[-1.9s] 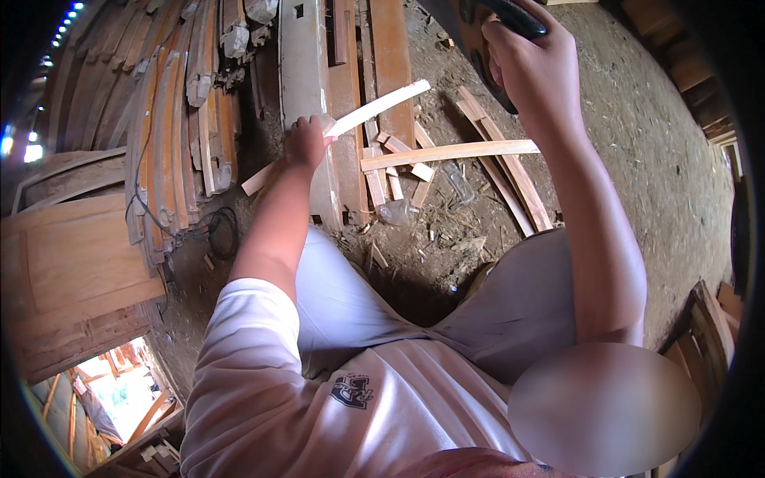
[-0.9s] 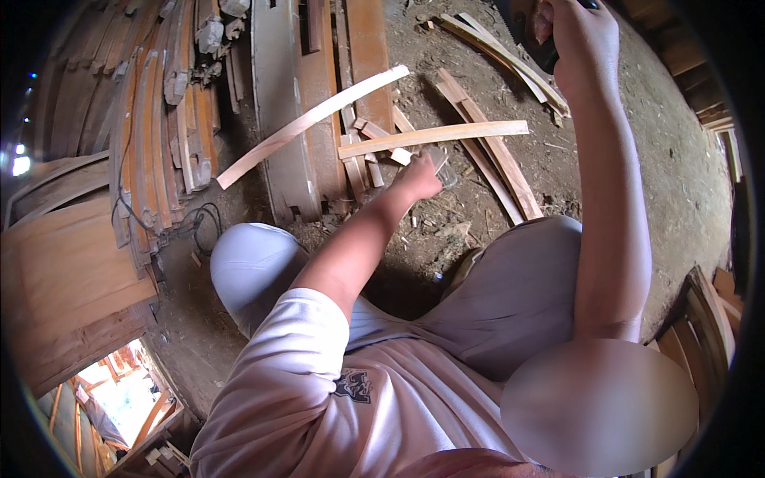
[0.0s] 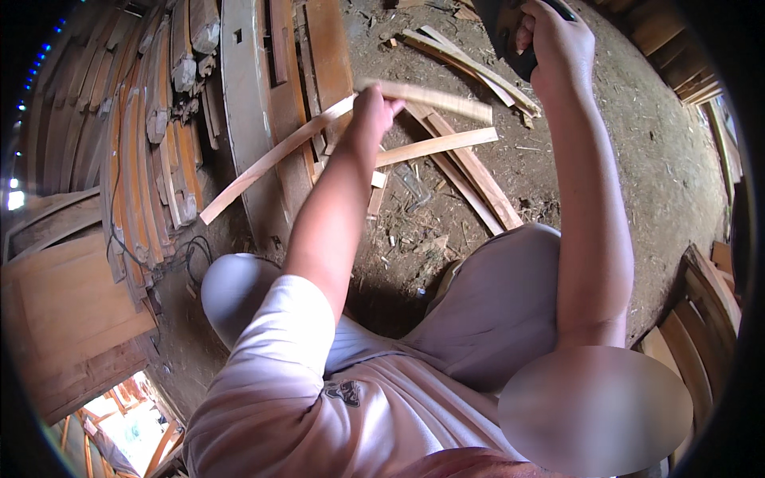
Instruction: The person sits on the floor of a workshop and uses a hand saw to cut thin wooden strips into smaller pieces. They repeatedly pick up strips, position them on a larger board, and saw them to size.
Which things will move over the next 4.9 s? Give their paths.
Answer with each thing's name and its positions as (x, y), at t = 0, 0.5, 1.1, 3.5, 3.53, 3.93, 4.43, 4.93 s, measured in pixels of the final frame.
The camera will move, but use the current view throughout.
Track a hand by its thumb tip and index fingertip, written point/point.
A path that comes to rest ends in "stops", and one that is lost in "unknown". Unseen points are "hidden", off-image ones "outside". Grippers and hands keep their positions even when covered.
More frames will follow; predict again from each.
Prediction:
hand saw with black and wooden handle: (504, 24) (507, 24) outside (361, 143) (362, 144) (375, 194) (310, 146) (281, 176)
short flat wooden strip: (427, 98) (427, 56) stops
left hand: (377, 79)/(383, 79) (314, 93)/(296, 81) (297, 152)/(285, 131) (280, 168)/(254, 173) (280, 168)/(255, 173) (274, 156)/(278, 120) (286, 151)/(282, 122) (289, 144)/(284, 126)
right hand: (531, 7)/outside (531, 7)/outside (451, 11)/outside (384, 223)/(403, 184) (383, 227)/(404, 187) (370, 314)/(404, 274) (309, 219)/(343, 195) (289, 242)/(312, 212)

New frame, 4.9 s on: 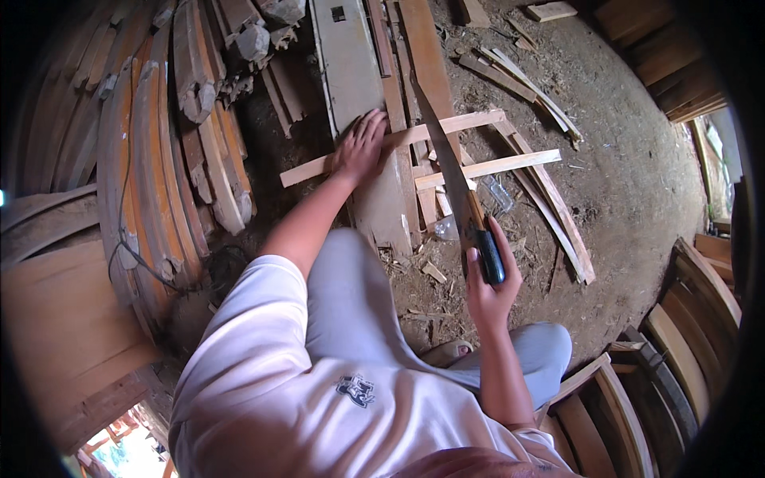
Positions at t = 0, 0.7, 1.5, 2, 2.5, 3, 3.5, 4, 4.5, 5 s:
hand saw with black and wooden handle: (455, 182) (445, 223) (442, 225) (439, 227) (441, 229) (447, 226) (442, 225) (442, 221) (427, 166) (441, 213)
left hand: (387, 146)/(385, 126) (397, 138)/(389, 129) (397, 136)/(392, 135) (399, 140)/(397, 135) (396, 140)/(394, 134) (406, 138)/(400, 139) (392, 137)/(390, 134) (388, 141)/(386, 139) (400, 144)/(395, 142) (389, 138)/(386, 136)
right hand: (472, 250)/(494, 220) (455, 298)/(480, 268) (454, 294)/(477, 264) (453, 304)/(476, 271) (455, 305)/(476, 273) (458, 304)/(478, 273) (456, 298)/(473, 266) (460, 300)/(477, 267) (440, 229)/(452, 194) (452, 288)/(472, 250)

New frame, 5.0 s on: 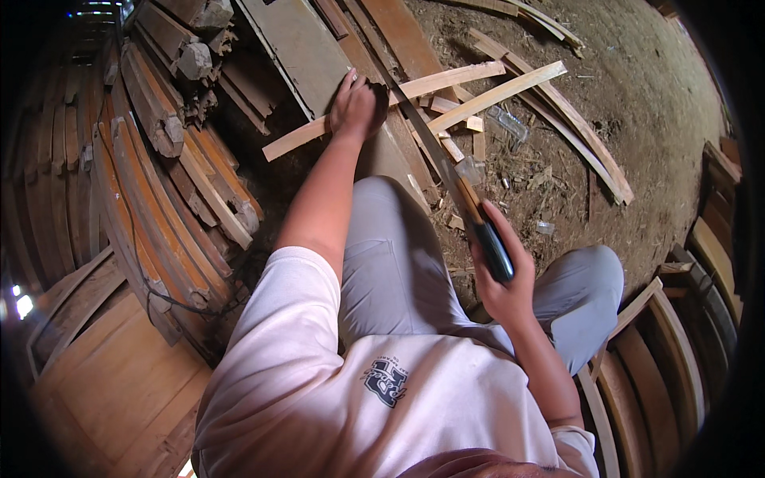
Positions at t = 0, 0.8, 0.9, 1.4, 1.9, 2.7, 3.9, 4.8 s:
hand saw with black and wooden handle: (445, 167) (425, 128) (425, 125) (424, 147) (424, 138) (442, 165) (426, 139) (417, 81)
left hand: (374, 95)/(371, 94) (388, 91)/(383, 89) (389, 91)/(383, 89) (359, 93)/(363, 91) (367, 90)/(372, 81) (372, 92)/(372, 94) (377, 93)/(377, 93) (392, 91)/(385, 91)
right hand: (478, 250)/(490, 203) (461, 197)/(465, 150) (460, 195)/(464, 148) (455, 220)/(461, 171) (454, 213)/(461, 165) (468, 246)/(478, 199) (446, 208)/(457, 167) (441, 145)/(448, 105)

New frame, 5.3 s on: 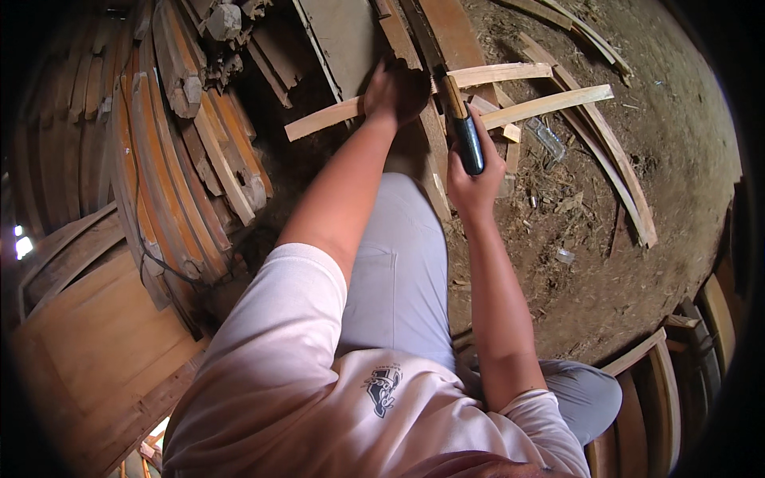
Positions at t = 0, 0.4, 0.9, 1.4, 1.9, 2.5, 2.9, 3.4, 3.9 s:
hand saw with black and wooden handle: (440, 74) (445, 85) (454, 131) (478, 173) (478, 174) (482, 188) (476, 173) (479, 183) (488, 186)
left hand: (422, 83)/(416, 85) (405, 78)/(410, 80) (392, 79)/(394, 78) (407, 84)/(406, 87) (419, 84)/(412, 86) (419, 84)/(413, 85) (424, 87)/(417, 88) (423, 83)/(418, 87) (415, 76)/(411, 81)
right hand: (457, 151)/(472, 106) (460, 163)/(473, 117) (470, 208)/(485, 164) (499, 267)/(516, 216) (498, 271)/(516, 224) (504, 280)/(526, 233) (504, 273)/(521, 220) (494, 298)/(518, 238) (498, 298)/(534, 263)

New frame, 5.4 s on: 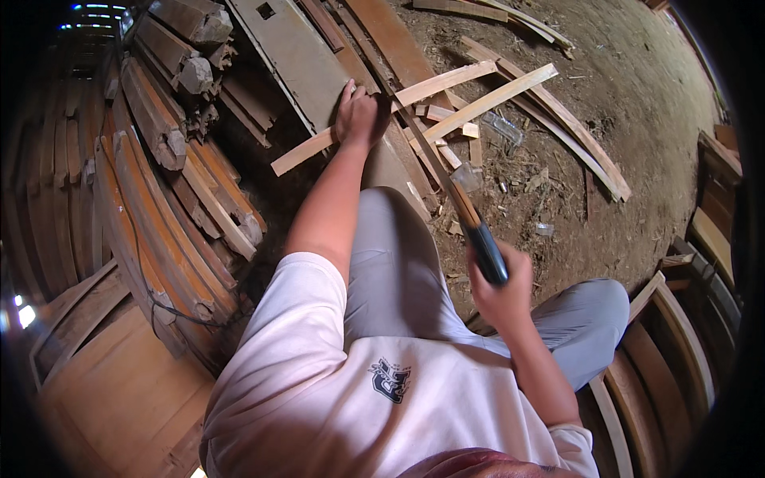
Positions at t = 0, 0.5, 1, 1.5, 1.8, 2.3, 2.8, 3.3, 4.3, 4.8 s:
hand saw with black and wooden handle: (442, 177) (437, 173) (460, 199) (450, 199) (460, 207) (459, 206) (465, 210) (464, 206) (454, 198) (448, 193)
right hand: (472, 253)/(472, 252) (467, 250)/(468, 249) (494, 294)/(498, 292) (483, 301)/(486, 299) (492, 306)/(495, 302) (490, 305)/(496, 305) (497, 303)/(497, 299) (496, 291)/(496, 287) (487, 289)/(488, 286) (478, 280)/(479, 277)

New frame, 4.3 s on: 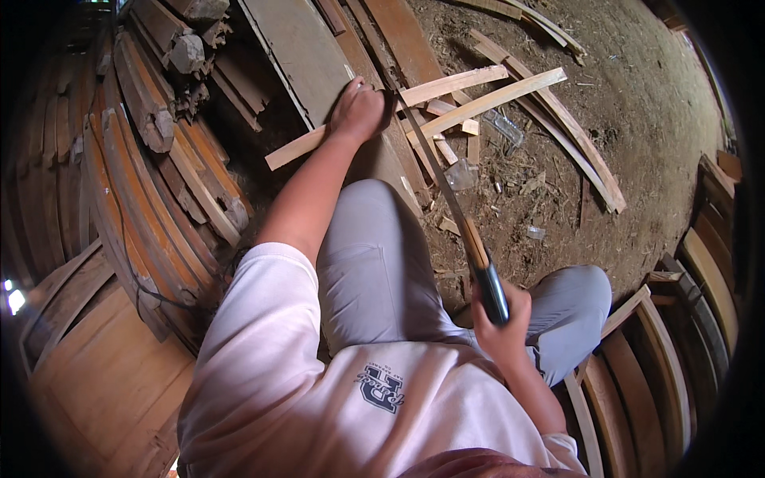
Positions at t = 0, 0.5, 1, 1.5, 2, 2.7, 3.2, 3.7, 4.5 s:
hand saw with black and wooden handle: (452, 201) (447, 196) (449, 197) (450, 193) (449, 202) (447, 181) (461, 210) (466, 222) (428, 142)
left hand: (369, 105)/(373, 104) (367, 103)/(366, 103) (370, 101)/(369, 105) (373, 103)/(372, 104) (369, 100)/(370, 102) (374, 101)/(372, 103) (374, 103)/(374, 103) (371, 102)/(373, 101) (378, 97)/(376, 85)
right hand: (477, 296)/(478, 294) (468, 287)/(470, 284) (473, 294)/(473, 293) (472, 288)/(473, 286) (475, 294)/(473, 289) (475, 266)/(476, 263) (484, 302)/(488, 299) (488, 314)/(489, 310) (454, 219)/(458, 220)

